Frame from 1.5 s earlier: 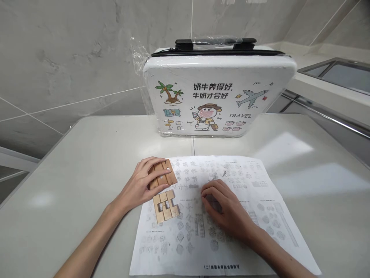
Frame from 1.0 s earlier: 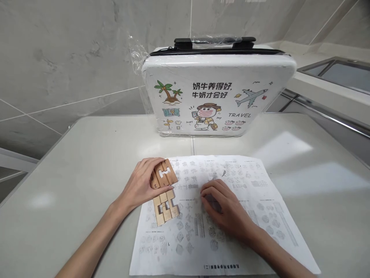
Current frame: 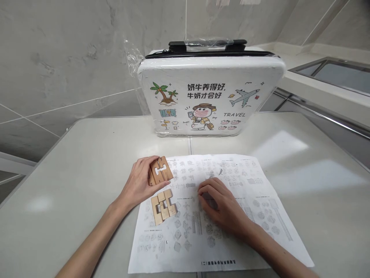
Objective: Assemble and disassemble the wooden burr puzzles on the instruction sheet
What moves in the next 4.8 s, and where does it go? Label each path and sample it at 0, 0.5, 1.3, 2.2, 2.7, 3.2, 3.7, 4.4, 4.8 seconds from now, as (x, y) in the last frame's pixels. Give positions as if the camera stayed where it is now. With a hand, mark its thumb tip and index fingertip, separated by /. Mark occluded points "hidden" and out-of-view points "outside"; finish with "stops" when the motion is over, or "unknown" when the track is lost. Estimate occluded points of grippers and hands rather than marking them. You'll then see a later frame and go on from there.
dark wooden piece with oval slot: (151, 175) (148, 174) (205, 196) (202, 185) (199, 193) (193, 194) (198, 199) (197, 201) (202, 212)
dark notched wooden piece marked 3: (158, 172) (155, 172) (212, 193) (212, 184) (207, 185) (214, 211) (212, 218) stops
dark C-shaped wooden piece marked 1: (166, 168) (164, 167) (223, 188) (222, 183) (218, 187) (210, 223) (207, 235) stops
left hand: (168, 182)/(160, 158) (164, 180)/(158, 158) (226, 209)/(219, 170) (199, 205)/(195, 172) (207, 213)/(197, 174) (193, 222)/(196, 176) (188, 224)/(206, 183) (193, 234)/(206, 185) (197, 255)/(209, 191)
right hand: (202, 197)/(199, 199) (203, 196)/(199, 199) (223, 170)/(197, 181) (220, 169)/(201, 170) (215, 172)/(199, 178) (206, 199)/(215, 232) (204, 214)/(215, 234) (204, 215)/(217, 234) (209, 223)/(214, 237)

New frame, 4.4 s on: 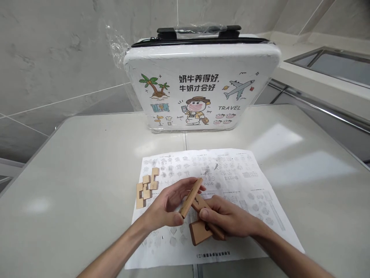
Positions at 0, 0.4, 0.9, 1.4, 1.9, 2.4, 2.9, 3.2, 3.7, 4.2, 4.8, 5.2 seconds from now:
dark wooden piece with oval slot: (191, 198) (197, 208) (185, 193) (201, 218) (199, 220) (198, 219) (199, 218) (199, 217) (192, 197) (193, 194) stops
dark notched wooden piece marked 3: (207, 215) (207, 216) (201, 204) (196, 210) (196, 210) (195, 210) (195, 209) (195, 208) (192, 199) (189, 195) stops
dark C-shaped wooden piece marked 1: (202, 232) (202, 233) (216, 233) (220, 243) (219, 246) (220, 245) (221, 245) (222, 245) (232, 236) (220, 178) (210, 178) (214, 176)
left hand: (185, 232)/(200, 182) (190, 252)/(203, 187) (177, 217)/(194, 177) (195, 271)/(206, 192) (192, 273)/(206, 193) (189, 272)/(206, 193) (189, 274)/(206, 194) (185, 238)/(204, 186) (186, 192)/(189, 197) (185, 180)/(191, 192) (189, 185)/(193, 194) (186, 184)/(189, 196)
right hand: (198, 212)/(212, 229) (202, 220)/(208, 233) (207, 212)/(223, 230) (206, 225)/(217, 240) (206, 229)/(217, 246) (207, 228)/(219, 247) (207, 228)/(219, 249) (207, 227)/(217, 248) (217, 220)/(231, 241) (219, 170)/(221, 186) (213, 176)/(207, 188) (219, 171)/(206, 182)

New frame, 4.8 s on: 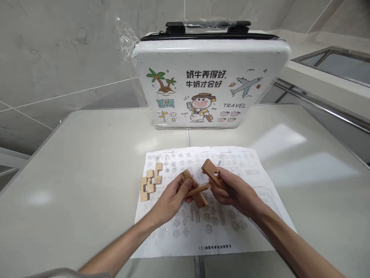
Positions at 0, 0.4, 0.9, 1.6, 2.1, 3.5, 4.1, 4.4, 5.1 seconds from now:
dark wooden piece with oval slot: (198, 190) (198, 190) (192, 195) (201, 200) (202, 195) (243, 150) stops
dark notched wooden piece marked 3: (195, 190) (193, 190) (191, 188) (192, 194) (194, 191) (242, 149) stops
dark C-shaped wooden piece marked 1: (213, 173) (217, 171) (204, 194) (192, 202) (191, 200) (240, 149) (245, 152) stops
pale wooden bar with long notch: (143, 189) (143, 189) (143, 189) (143, 189) (143, 189) (143, 189) (143, 189) (145, 192) (151, 182)
pale C-shaped wooden bar: (158, 173) (158, 173) (158, 173) (158, 173) (158, 173) (158, 173) (158, 173) (158, 173) (165, 178)
left hand: (193, 179)/(196, 189) (189, 178)/(192, 190) (192, 179)/(192, 192) (191, 180)/(200, 184) (207, 212)/(199, 172) (201, 197)/(203, 188) (194, 204)/(201, 200) (165, 200)/(156, 167) (172, 193)/(165, 169)
right hand: (217, 171)/(210, 183) (222, 167)/(210, 177) (213, 186)/(202, 189) (199, 191)/(201, 192) (199, 189)/(202, 190) (254, 149)/(256, 151) (259, 149)/(265, 150) (233, 169)/(236, 170) (207, 185)/(204, 189)

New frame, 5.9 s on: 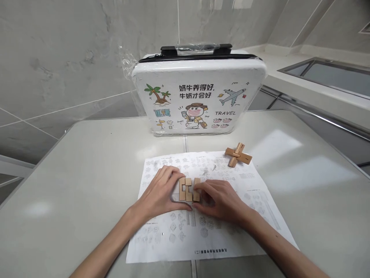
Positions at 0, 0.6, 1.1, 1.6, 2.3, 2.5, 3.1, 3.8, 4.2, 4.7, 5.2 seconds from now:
pale wooden bar with long notch: (182, 189) (179, 189) (185, 198) (187, 202) (178, 184) (178, 184) (180, 188) (186, 197) (189, 208) (189, 204) (190, 203)
pale notched wooden bar marked 2: (188, 189) (188, 189) hidden hidden (191, 185) (192, 181) (200, 191) (197, 202) (196, 203) (190, 202) (191, 204)
pale C-shaped wooden bar: (197, 189) (194, 185) (184, 196) (186, 193) (176, 179) (175, 179) (178, 181) (184, 190) (187, 198) (186, 197) (186, 202)
left hand: (191, 209)/(187, 179) (188, 204)/(181, 177) (195, 217)/(188, 183) (192, 221)/(190, 184) (186, 196)/(177, 171) (185, 196)/(176, 171) (186, 201)/(178, 173) (191, 216)/(185, 180) (194, 227)/(192, 188) (194, 227)/(191, 186) (193, 225)/(193, 185)
right hand: (195, 202)/(196, 195) (203, 190)/(200, 184) (196, 200)/(190, 192) (196, 196)/(193, 189) (193, 194)/(192, 188) (196, 191)/(195, 187) (202, 201)/(191, 180) (199, 210)/(186, 191) (195, 207)/(185, 194) (194, 199)/(190, 195) (194, 194)/(202, 214)

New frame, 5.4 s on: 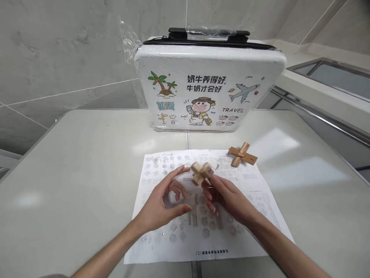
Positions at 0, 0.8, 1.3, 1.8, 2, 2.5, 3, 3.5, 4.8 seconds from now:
pale wooden bar with long notch: (201, 174) (222, 155) (220, 152) stops
pale notched wooden bar marked 2: (202, 173) (223, 157) (222, 153) stops
pale C-shaped wooden bar: (200, 171) (221, 154) (220, 151) stops
left hand: (192, 208)/(185, 167) (191, 200)/(191, 183) (187, 194)/(188, 188) (179, 185)/(176, 192) (178, 184)/(175, 193) (174, 180)/(171, 191) (169, 177)/(167, 194) (165, 177)/(164, 194) (169, 176)/(167, 193)
right hand: (208, 175)/(205, 191) (226, 157)/(224, 162) (215, 169)/(215, 175) (206, 183)/(208, 190) (205, 182)/(208, 191) (204, 181)/(208, 190) (202, 181)/(206, 189) (201, 179)/(206, 188) (205, 175)/(208, 185)

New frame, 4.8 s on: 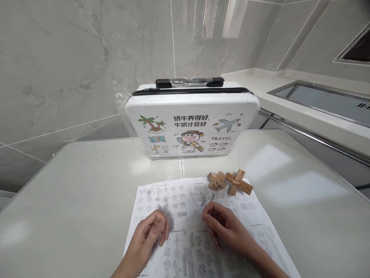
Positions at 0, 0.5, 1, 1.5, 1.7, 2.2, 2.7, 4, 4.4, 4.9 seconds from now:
dark wooden piece with oval slot: (236, 182) (236, 182) (237, 180) (245, 182) (231, 196) (190, 257) (180, 239) (184, 242) (176, 241) (190, 224)
dark notched wooden piece marked 3: (237, 181) (237, 181) (238, 181) (244, 182) (235, 195) (190, 263) (180, 242) (175, 243) (172, 246) (185, 222)
dark C-shaped wooden piece marked 1: (240, 184) (240, 184) (240, 182) (243, 181) (232, 203) (189, 270) (181, 251) (183, 248) (176, 247) (152, 199)
left hand: (164, 218)/(163, 237) (162, 218)/(163, 235) (165, 216)/(163, 236) (165, 217)/(164, 236) (169, 223)/(168, 238) outside/(190, 222) (189, 267)/(179, 216) outside/(173, 207) outside/(167, 210) (159, 209)/(145, 185)
right hand: (202, 214)/(207, 223) (242, 183)/(236, 203) (246, 183)/(256, 196) (241, 186)/(245, 205) (216, 206)/(216, 227) (194, 252)/(194, 258) (203, 229)/(196, 236) (192, 247)/(195, 251) (191, 250)/(191, 254) (199, 227)/(200, 237)

